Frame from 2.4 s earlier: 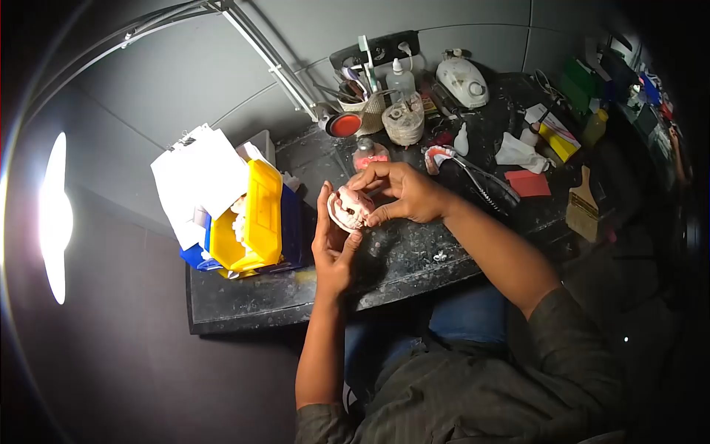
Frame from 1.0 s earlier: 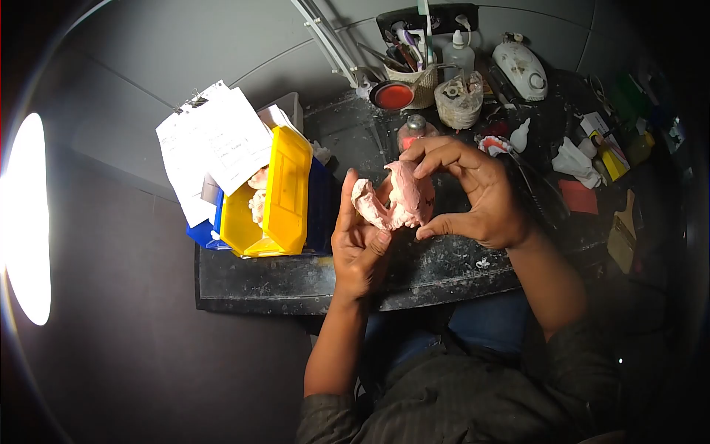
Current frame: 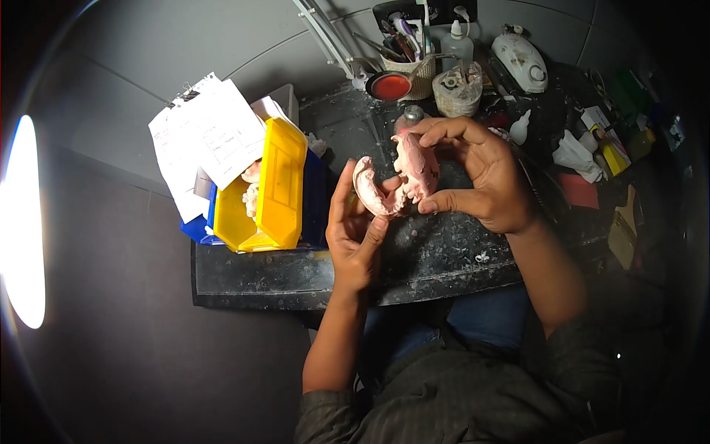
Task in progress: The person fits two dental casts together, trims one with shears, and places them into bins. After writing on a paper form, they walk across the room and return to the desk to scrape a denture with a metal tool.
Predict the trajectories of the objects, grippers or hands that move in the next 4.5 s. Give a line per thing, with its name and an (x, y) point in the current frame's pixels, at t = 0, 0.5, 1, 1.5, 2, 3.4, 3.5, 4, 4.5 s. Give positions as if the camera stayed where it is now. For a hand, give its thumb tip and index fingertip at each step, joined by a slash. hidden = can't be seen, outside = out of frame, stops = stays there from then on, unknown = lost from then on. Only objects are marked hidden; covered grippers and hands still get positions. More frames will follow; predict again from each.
pink upper dental cast: (416, 166) (407, 184) (402, 187) (403, 186) (401, 183) (429, 264) (424, 264) (431, 269) (433, 269)
pink U-shaped lower dental cast: (374, 193) (382, 196) (384, 198) (383, 194) (380, 193) (384, 219) stops
metal plaster shears: (535, 186) (535, 186) (535, 186) (535, 186) (535, 186) (535, 186) (535, 186) (536, 173) (532, 172)
left hand: (388, 217)/(352, 162) (403, 222)/(363, 168) (402, 218)/(363, 169) (401, 215)/(364, 168) (398, 212)/(361, 166) (426, 274)/(408, 245) (427, 276)/(408, 246) (422, 285)/(416, 245) (418, 294)/(419, 241)
right hand: (428, 212)/(426, 143) (420, 225)/(409, 164) (417, 224)/(405, 165) (418, 225)/(406, 168) (417, 220)/(405, 167) (517, 241)/(531, 213) (537, 225)/(554, 193) (538, 201)/(555, 180) (545, 212)/(555, 182)

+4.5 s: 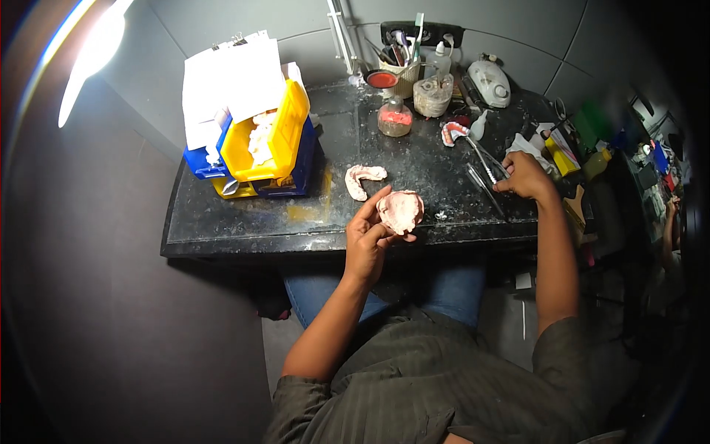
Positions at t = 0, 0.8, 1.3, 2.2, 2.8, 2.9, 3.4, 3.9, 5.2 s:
pink upper dental cast: (401, 211) (399, 227) (401, 252) (397, 294) (397, 301) (396, 302) (395, 299) (388, 287) (346, 244)
metal plaster shears: (486, 159) (450, 242) (446, 266) (434, 295) (432, 300) (431, 301) (432, 297) (437, 291) (480, 240)
left hand: (386, 229)/(390, 188) (404, 225)/(400, 203) (406, 251)/(404, 232) (404, 295)/(406, 286) (402, 301)/(405, 293) (400, 302)/(404, 295) (403, 300)/(406, 294) (394, 282)/(392, 276) (357, 248)/(341, 233)
right hand: (496, 190)/(506, 169) (471, 267)/(463, 224) (468, 295)/(461, 252) (449, 313)/(442, 284) (448, 316)/(439, 289) (446, 316)/(438, 290) (452, 311)/(440, 287) (455, 307)/(445, 283) (487, 261)/(481, 238)

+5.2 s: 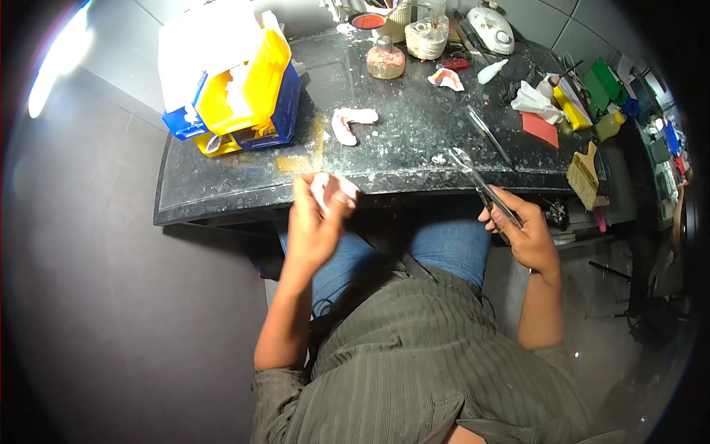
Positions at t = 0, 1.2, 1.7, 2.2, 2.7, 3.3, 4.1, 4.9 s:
pink upper dental cast: (334, 192) (299, 163) stops
pink U-shaped lower dental cast: (348, 121) (377, 146) (403, 234) (406, 240) (405, 240) (403, 237) (399, 235) (404, 238)
metal plaster shears: (484, 188) (468, 231) (441, 241) (438, 250) (435, 254) (434, 249) (428, 246) (439, 249)
left hand: (344, 195)/(326, 179) (373, 144)/(373, 142) (403, 233)/(397, 229) (407, 235)/(398, 235) (407, 236)/(397, 233) (403, 237)/(394, 232) (395, 234)/(388, 231) (400, 232)/(395, 233)
right hand: (492, 211)/(485, 185) (474, 251)/(469, 228) (461, 264)/(452, 230) (454, 269)/(444, 239) (447, 271)/(441, 247) (443, 268)/(441, 255) (430, 278)/(444, 265) (450, 268)/(439, 243)

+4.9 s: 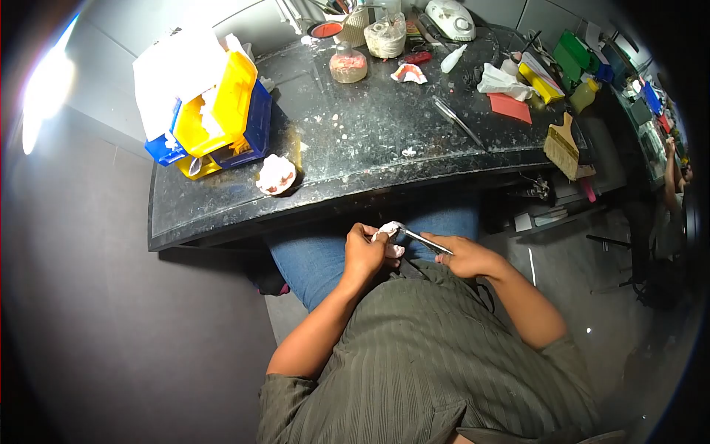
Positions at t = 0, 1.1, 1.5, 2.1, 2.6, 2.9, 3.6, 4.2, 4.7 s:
pink upper dental cast: (276, 174) (276, 174) (276, 174) (276, 174) (276, 174) (295, 161) (296, 65) (314, 76) (316, 79)
pink U-shaped lower dental cast: (388, 235) (387, 234) (379, 232) (325, 199) (326, 111) (336, 45) (354, 24) (323, 63) (326, 66)
metal plaster shears: (425, 242) (417, 240) (433, 232) (405, 112) (411, 116) stops
left hand: (383, 230)/(378, 231) (381, 229)/(375, 231) (376, 227)/(373, 225) (327, 213)/(320, 176) (285, 166)/(245, 159) (305, 165)/(273, 157) (250, 54)/(303, 43) (280, 64)/(320, 60) (280, 66)/(322, 65)
right hand: (437, 258)/(424, 235) (421, 264)/(437, 256) (446, 250)/(465, 251) (422, 130)/(430, 113) (342, 97)/(331, 104) (360, 30)/(316, 47) (371, 28)/(348, 17) (320, 94)/(327, 42) (323, 97)/(330, 44)

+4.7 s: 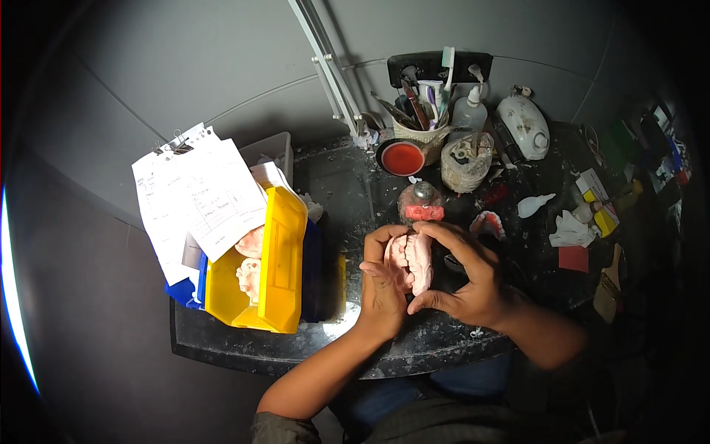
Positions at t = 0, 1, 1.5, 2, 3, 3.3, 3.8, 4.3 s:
pink upper dental cast: (397, 262) (402, 271) (407, 263) (411, 296) (406, 271) (414, 271) (412, 276) (431, 240)
pink U-shaped lower dental cast: (419, 264) (424, 274) (432, 261) (438, 293) (417, 283) (420, 283) (418, 290) (429, 264)
left hand: (360, 265)/(401, 229) (384, 286)/(408, 234) (412, 300)/(402, 222) (449, 319)/(417, 258) (432, 298)/(412, 234) (416, 295)/(414, 236) (407, 304)/(401, 255) (418, 285)/(393, 247)
right hand: (412, 311)/(426, 224) (416, 324)/(430, 237) (423, 302)/(425, 262) (431, 322)/(422, 321) (428, 294)/(413, 271) (425, 285)/(413, 238) (426, 294)/(418, 251) (440, 273)/(459, 225)

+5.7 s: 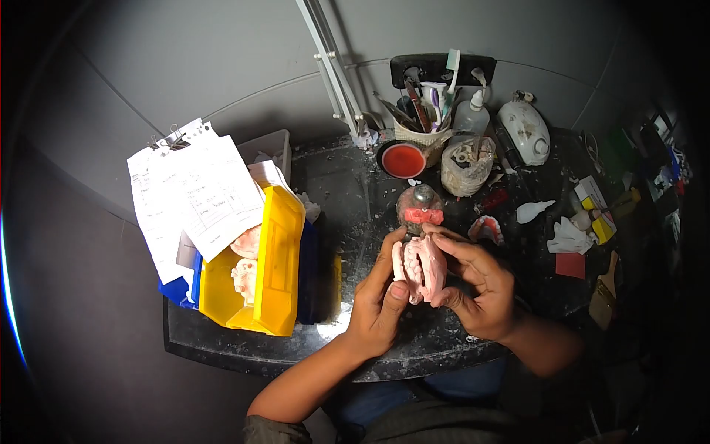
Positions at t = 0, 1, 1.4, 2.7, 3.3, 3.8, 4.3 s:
pink upper dental cast: (432, 266) (437, 271) (433, 270) (380, 257) (409, 249) (434, 237) (448, 234)
pink U-shaped lower dental cast: (406, 271) (410, 275) (407, 274) (359, 254) (385, 251) (420, 256) (437, 252)
left hand: (403, 285)/(396, 229) (409, 293)/(407, 236) (401, 286)/(413, 244) (397, 268)/(351, 219) (425, 287)/(354, 226) (447, 336)/(387, 243) (450, 341)/(410, 245)
right hand: (436, 307)/(437, 240) (434, 308)/(441, 245) (430, 309)/(441, 243) (425, 295)/(417, 266) (426, 322)/(436, 256) (441, 278)/(457, 230) (466, 264)/(465, 220)

